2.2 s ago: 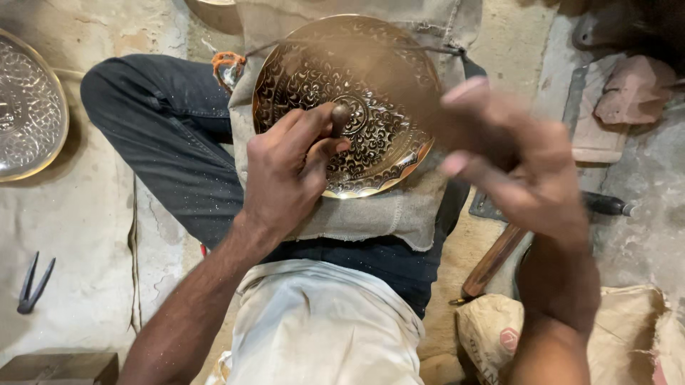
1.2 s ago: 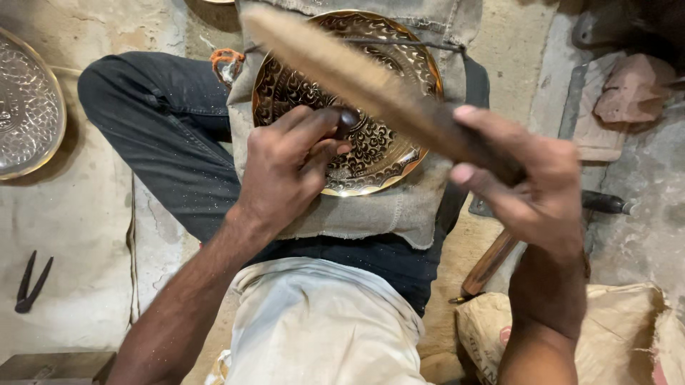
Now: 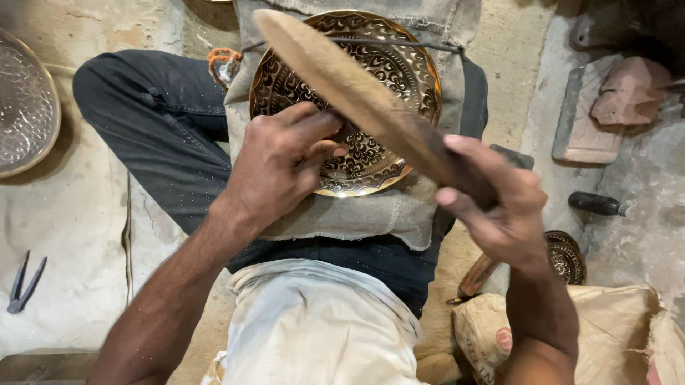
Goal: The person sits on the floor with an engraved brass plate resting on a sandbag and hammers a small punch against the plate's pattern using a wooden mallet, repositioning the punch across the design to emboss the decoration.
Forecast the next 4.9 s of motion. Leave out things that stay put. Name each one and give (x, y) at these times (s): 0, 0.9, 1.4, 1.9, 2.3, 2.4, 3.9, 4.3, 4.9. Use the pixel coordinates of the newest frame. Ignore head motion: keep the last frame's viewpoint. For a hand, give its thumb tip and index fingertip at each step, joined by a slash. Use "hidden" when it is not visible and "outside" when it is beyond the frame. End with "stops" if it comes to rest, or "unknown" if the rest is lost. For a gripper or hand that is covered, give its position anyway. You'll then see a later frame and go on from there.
wooden mallet: (375, 109) (386, 107) (394, 117) (470, 116) (486, 124) (406, 162) (466, 166) (460, 162) (463, 99)
small metal punch: (345, 129) (354, 129) (358, 127) (362, 128) (363, 129) (350, 123) (369, 134) (368, 137) (351, 120)
left hand: (340, 145)/(350, 111) (348, 151)/(357, 115) (347, 151)/(354, 124) (346, 151)/(356, 119) (336, 150)/(358, 119) (334, 148)/(358, 118) (350, 152)/(368, 125) (345, 152)/(368, 126) (345, 147)/(349, 115)
right hand: (442, 194)/(464, 140) (461, 193)/(494, 143) (436, 205)/(444, 164) (451, 229)/(459, 195) (439, 248)/(450, 216) (433, 251)/(445, 221) (424, 269)/(431, 248) (423, 265)/(429, 243) (467, 209)/(493, 174)

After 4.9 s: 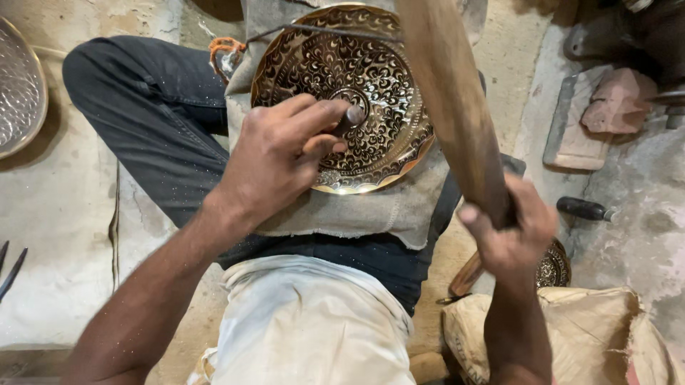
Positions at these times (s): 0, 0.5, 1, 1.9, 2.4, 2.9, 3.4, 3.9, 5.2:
wooden mallet: (460, 102) (459, 72) (404, 102) (407, 92) (506, 65) (472, 74) (439, 87) (387, 90) (426, 95)
small metal punch: (350, 118) (347, 116) (350, 113) (336, 106) (343, 108) (344, 108) (344, 111) (343, 113) (299, 84)
left hand: (344, 145)/(349, 113) (337, 139)/(345, 114) (338, 136)/(350, 108) (334, 125)/(349, 105) (336, 134)/(341, 98) (333, 135)/(339, 102) (332, 134)/(339, 101) (330, 133)/(338, 103) (304, 105)/(323, 95)
right hand: (461, 210)/(487, 177) (455, 158)/(470, 102) (450, 165)/(468, 114) (445, 181)/(463, 133) (455, 156)/(502, 100) (445, 159)/(485, 111) (435, 171)/(473, 116) (417, 185)/(449, 131) (440, 195)/(478, 145)

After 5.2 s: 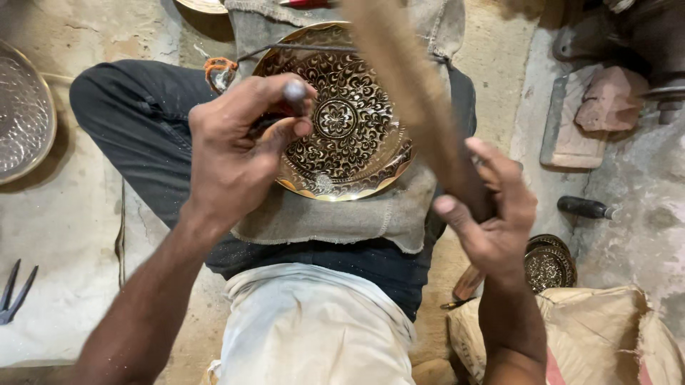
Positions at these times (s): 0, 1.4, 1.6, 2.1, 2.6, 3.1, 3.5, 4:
wooden mallet: (417, 102) (377, 97) (373, 108) (391, 90) (387, 99) (420, 98) (431, 88) (421, 68)
small metal punch: (293, 97) (331, 116) (324, 120) (336, 109) (338, 112) (341, 113) (343, 114) (352, 108)
left hand: (299, 116)/(316, 106) (318, 137)/(324, 114) (319, 134)/(330, 113) (322, 128)/(337, 104) (327, 134)/(337, 105) (328, 135)/(339, 108) (326, 133)/(344, 102) (346, 131)/(354, 103)
right hand: (437, 199)/(472, 148) (429, 181)/(451, 133) (435, 192)/(461, 140) (438, 150)/(476, 91) (431, 159)/(470, 100) (434, 170)/(475, 112) (430, 171)/(471, 114) (440, 140)/(475, 121)

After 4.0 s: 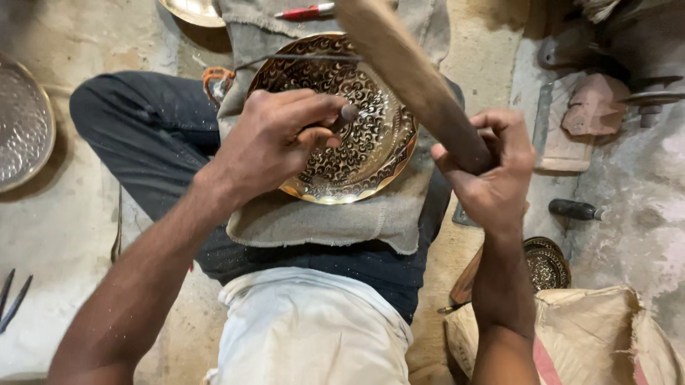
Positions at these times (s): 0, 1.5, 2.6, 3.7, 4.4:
wooden mallet: (412, 77) (363, 90) (404, 73) (396, 87) (455, 77)
small metal punch: (346, 115) hidden (365, 113) (338, 120) (338, 119)
left hand: (340, 138)/(348, 111) (353, 139)/(358, 106) (348, 127)/(366, 105) (330, 139)/(343, 112) (315, 139)/(338, 114)
right hand: (433, 146)/(466, 127) (455, 145)/(452, 108) (451, 153)/(460, 113) (424, 187)/(469, 128) (433, 176)/(469, 107)

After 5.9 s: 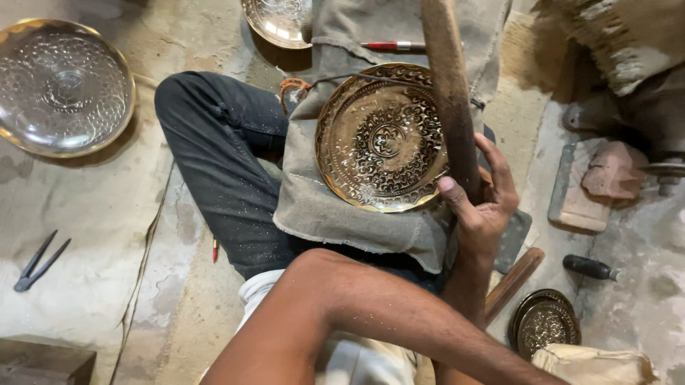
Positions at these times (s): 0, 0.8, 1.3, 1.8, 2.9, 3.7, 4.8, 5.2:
wooden mallet: (452, 91) (478, 92) (425, 128) (415, 139) (450, 136) (447, 151) (437, 149) (475, 145)
small metal punch: hidden (357, 128) (387, 152) hidden (400, 156) (405, 157) (399, 164) (364, 142)
right hand: (440, 179)/(478, 139) (457, 152)/(497, 126) (466, 214)/(507, 172) (481, 213)/(507, 162) (491, 223)/(514, 175) (500, 228)/(521, 189) (486, 218)/(518, 172) (487, 240)/(529, 200)

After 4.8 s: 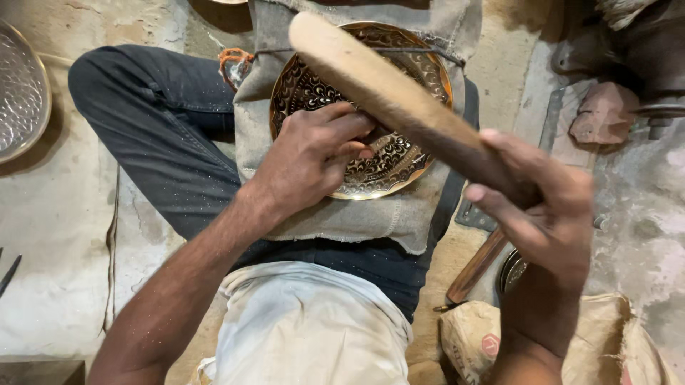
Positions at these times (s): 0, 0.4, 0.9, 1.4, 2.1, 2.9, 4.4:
wooden mallet: (415, 112) (457, 102) (393, 114) (374, 133) (370, 141) (372, 122) (358, 148)
small metal punch: (376, 132) (333, 112) (339, 146) (336, 155) (326, 159) (330, 149) (322, 168)
left hand: (359, 148)/(377, 123) (336, 138)/(349, 110) (331, 162)/(344, 131) (329, 161)/(341, 136) (324, 169)/(337, 139) (321, 164)/(332, 130) (313, 179)/(330, 149)
right hand: (471, 184)/(504, 131) (473, 205)/(515, 158) (437, 203)/(470, 153) (445, 185)/(470, 126) (438, 192)/(451, 135) (431, 199)/(450, 145) (420, 199)/(430, 139)

